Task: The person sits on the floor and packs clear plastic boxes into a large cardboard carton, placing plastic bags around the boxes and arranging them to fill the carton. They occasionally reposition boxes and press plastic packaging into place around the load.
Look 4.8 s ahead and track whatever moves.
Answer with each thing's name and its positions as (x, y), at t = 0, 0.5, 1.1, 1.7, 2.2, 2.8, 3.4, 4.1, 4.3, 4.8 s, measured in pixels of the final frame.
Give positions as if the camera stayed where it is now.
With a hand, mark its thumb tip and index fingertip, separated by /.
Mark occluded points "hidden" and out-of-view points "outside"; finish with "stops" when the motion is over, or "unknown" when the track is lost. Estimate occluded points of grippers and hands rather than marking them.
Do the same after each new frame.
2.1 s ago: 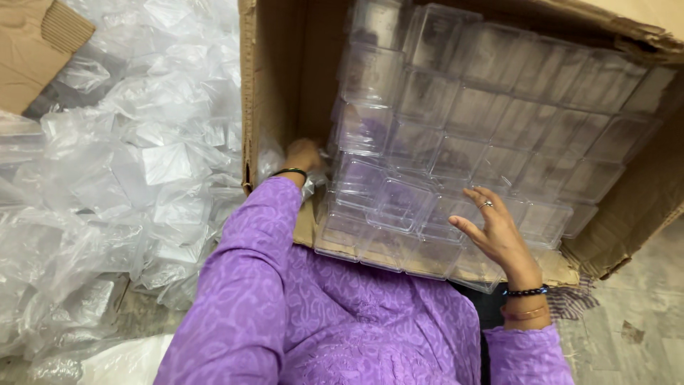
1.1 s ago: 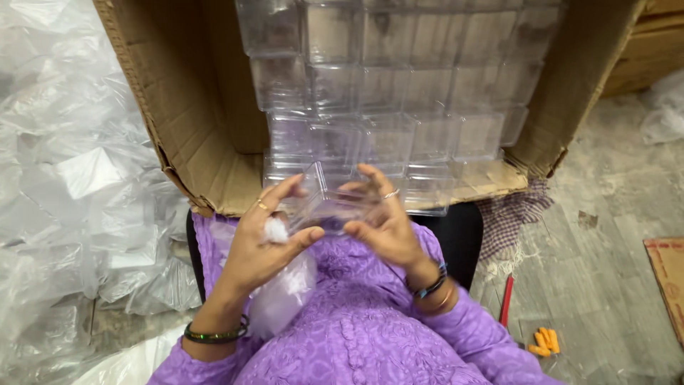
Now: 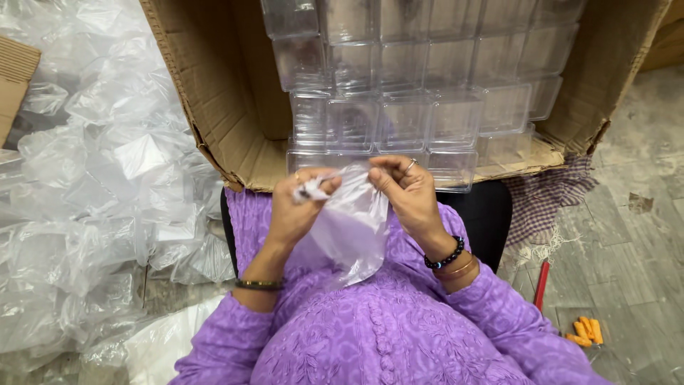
bunch of clear plastic bags: (337, 227) (338, 234) (303, 226) (259, 214) (266, 321) (173, 214) (273, 244) (263, 223) (260, 225) (262, 236)
clear plastic box: (351, 126) (351, 126) (351, 126) (301, 177) (280, 263) (148, 151) (120, 152) hidden hidden hidden
clear plastic bag: (355, 219) (354, 229) (326, 211) (292, 195) (280, 272) (153, 158) (121, 158) hidden hidden hidden
clear plastic bag: hidden hidden hidden hidden hidden hidden (288, 228) (296, 224) (297, 233) (297, 242)
left hand: (339, 179)/(339, 172) (344, 189)/(344, 189) (314, 159)/(318, 158) (267, 163)/(273, 154) (262, 255)/(283, 258) (146, 146)/(112, 149) (266, 183)/(263, 176) (305, 181)/(275, 175) (307, 187)/(281, 166) (312, 194)/(295, 206)
right hand: (375, 174)/(371, 167) (379, 183)/(376, 179) (385, 162)/(384, 157) (342, 155)/(343, 166) (269, 218)/(281, 225) (282, 221)/(283, 218) (305, 184)/(304, 174) (310, 220)/(301, 202) (328, 184)/(337, 177) (341, 186)/(339, 185)

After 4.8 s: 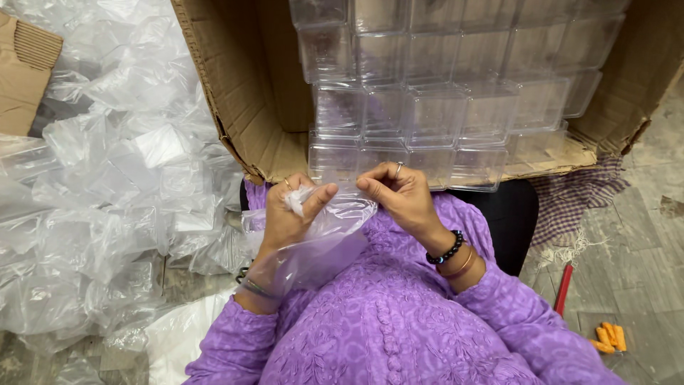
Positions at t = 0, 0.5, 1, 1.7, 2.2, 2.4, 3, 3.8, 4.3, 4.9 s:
bunch of clear plastic bags: (283, 230) (284, 236) (288, 252) (285, 246) (298, 284) (282, 244) (306, 262) (251, 324) (210, 219) (292, 254)
clear plastic box: (382, 160) (382, 160) (382, 160) (382, 160) (382, 160) (382, 160) (313, 186) (265, 218) (151, 149) (156, 152)
clear plastic bag: (318, 237) (323, 247) (320, 252) (317, 257) (325, 252) (312, 229) (305, 203) (266, 221) (159, 155) (131, 154)
left hand: (334, 189)/(316, 200) (345, 203)/(340, 202) (346, 206)/(335, 206) (339, 203)/(337, 201) (302, 219)/(315, 232) (294, 187)/(296, 179) (309, 195)/(306, 193) (237, 227)/(260, 247) (163, 169)/(155, 154) (243, 179)/(259, 162)
right hand: (365, 182)/(362, 180) (366, 205)/(361, 198) (365, 204)/(360, 195) (361, 204)/(357, 200) (369, 196)/(367, 199) (366, 188)/(363, 179) (341, 158)/(346, 166) (260, 224)/(260, 217) (295, 211)/(294, 202) (318, 191)/(318, 176)

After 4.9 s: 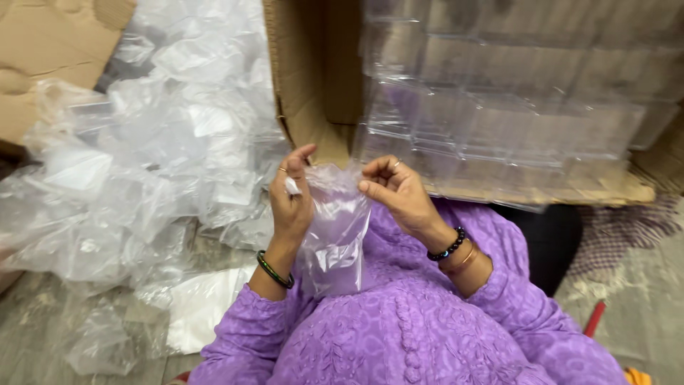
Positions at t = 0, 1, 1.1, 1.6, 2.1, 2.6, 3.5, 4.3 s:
bunch of clear plastic bags: (329, 241) (335, 259) (329, 265) (340, 219) (357, 260) (365, 260) (371, 263) (359, 230)
clear plastic box: (387, 157) (387, 157) (387, 157) (387, 157) (387, 157) hidden hidden (408, 164)
clear plastic bag: (337, 225) (340, 231) (352, 237) (364, 232) (360, 203) (380, 185) (377, 196) (392, 183)
left hand: (296, 160)/(310, 147) (357, 212)/(367, 208) (342, 225)/(357, 221) (408, 193)/(411, 172) (400, 199)/(406, 192) (426, 202)/(427, 197) (416, 204)/(419, 205) (431, 174)/(416, 167)
right hand: (363, 184)/(364, 168) (416, 185)/(407, 197) (425, 190)/(418, 202) (444, 196)/(449, 214) (461, 191)/(460, 197) (456, 190)/(458, 203) (450, 192)/(447, 196) (449, 169)/(452, 159)

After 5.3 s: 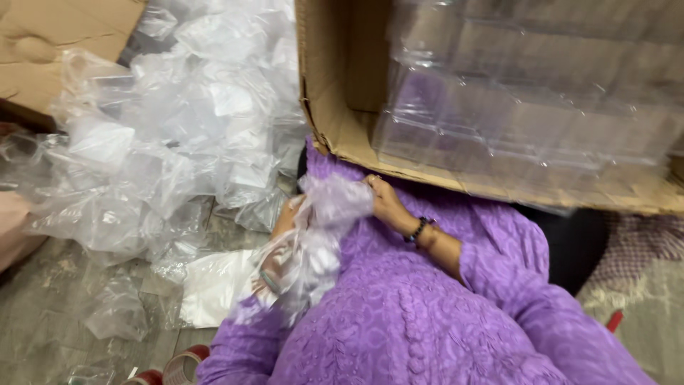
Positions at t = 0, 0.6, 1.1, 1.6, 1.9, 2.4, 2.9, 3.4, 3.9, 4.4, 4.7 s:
bunch of clear plastic bags: (299, 262) (240, 178) (289, 197) (358, 205) (374, 227) (371, 246) (436, 191) (322, 222) (303, 288) (293, 278) (267, 171)
clear plastic box: (337, 203) (229, 97) (218, 88) (218, 88) (218, 88) (218, 88) (218, 88) (218, 88) (218, 88) (218, 88) hidden
clear plastic box: (476, 115) (476, 115) (476, 115) (476, 115) (476, 115) (476, 115) (482, 117) (351, 192) (346, 226) (320, 214) (248, 79)
clear plastic bag: (331, 209) (233, 105) (218, 92) (218, 92) (218, 92) (218, 92) (218, 92) (218, 92) (218, 92) (218, 92) hidden
clear plastic bag: hidden hidden hidden (369, 207) (384, 243) (414, 241) (476, 147) (351, 200) (339, 233) (314, 222) (248, 86)
left hand: (316, 198)/(321, 212) (237, 107)/(233, 128) (297, 145)/(291, 123) (380, 162)/(368, 163) (399, 164)/(388, 181) (412, 206)/(413, 210) (483, 104)/(480, 95) (327, 155)/(329, 167) (324, 219)/(340, 230) (291, 196)/(297, 202) (221, 63)/(229, 93)
right hand: (353, 191)/(353, 193) (340, 198)/(342, 192) (336, 150)/(322, 126) (412, 158)/(405, 157) (434, 167)/(432, 173) (476, 223)/(472, 219) (541, 120)/(552, 104) (391, 166)/(390, 170) (335, 195)/(333, 197) (291, 187)/(294, 169) (343, 195)/(343, 180)

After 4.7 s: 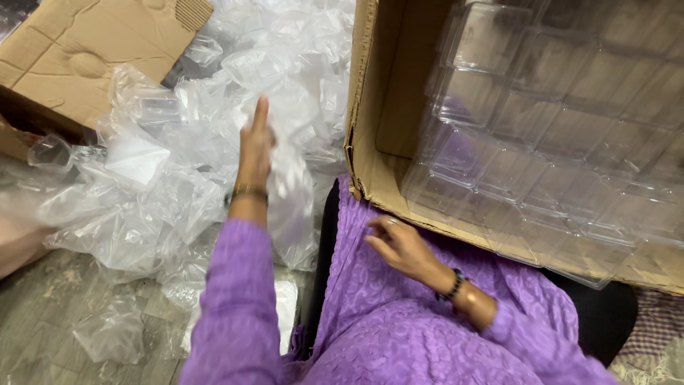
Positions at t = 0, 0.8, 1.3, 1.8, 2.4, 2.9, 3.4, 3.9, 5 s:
bunch of clear plastic bags: (291, 203) (357, 247) (398, 254) (420, 274) (414, 313) (520, 251) (445, 271) (337, 307) (355, 257)
clear plastic box: (572, 182) (572, 182) (572, 182) (572, 182) (572, 182) (572, 182) (496, 212) (379, 252) hidden
clear plastic box: (283, 112) (263, 125) (263, 125) (263, 125) (263, 125) (263, 125) (263, 125) (263, 125) hidden
clear plastic box: (588, 260) (588, 260) (588, 260) (588, 260) (588, 260) (588, 260) (588, 260) (588, 260) (581, 245)
clear plastic bag: (283, 120) (263, 128) (263, 128) (263, 128) (263, 128) (263, 128) (263, 128) (263, 128) hidden
clear plastic bag: hidden (378, 238) (432, 276) (438, 287) (449, 280) (566, 184) (499, 222) (389, 262) hidden
left hand: (262, 98)/(265, 125) (356, 165)/(368, 151) (459, 202)/(455, 193) (485, 248)/(461, 244) (466, 234)/(476, 248) (579, 208)/(583, 192) (480, 209)/(491, 192) (363, 241)/(369, 232) (364, 199)/(373, 188)
right hand: (368, 240)/(368, 224) (406, 208)/(404, 208) (468, 236)/(466, 225) (497, 241)/(493, 239) (528, 249)/(520, 252) (650, 203)/(644, 209) (581, 212)/(577, 216) (424, 230)/(421, 231) (587, 256)/(630, 241)

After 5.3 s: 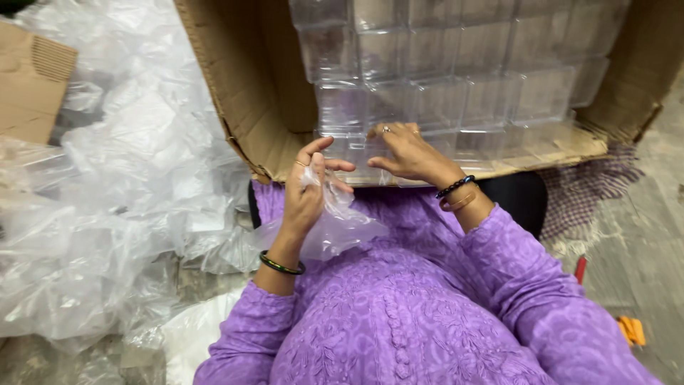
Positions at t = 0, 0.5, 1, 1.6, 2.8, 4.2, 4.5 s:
bunch of clear plastic bags: (331, 225) (298, 227) (323, 256) (326, 235) (298, 302) (246, 244) (264, 235)
clear plastic box: (374, 158) (370, 158) (370, 158) (364, 165) (253, 174) hidden hidden
clear plastic bag: hidden (339, 217) (314, 211) (323, 165) (258, 179) hidden hidden
clear plastic bag: hidden hidden hidden hidden hidden (301, 227) (324, 235)
left hand: (317, 157)/(330, 140) (333, 159)/(322, 136) (303, 205)/(317, 186) (328, 166)/(329, 152) (305, 230)/(305, 224) (257, 163)/(278, 164) (327, 177)/(325, 172)
right hand: (368, 164)/(370, 135) (342, 192)/(344, 177) (385, 178)/(383, 185) (387, 154)/(385, 161) (266, 181)/(258, 182) (321, 171)/(316, 173) (357, 171)/(354, 169)

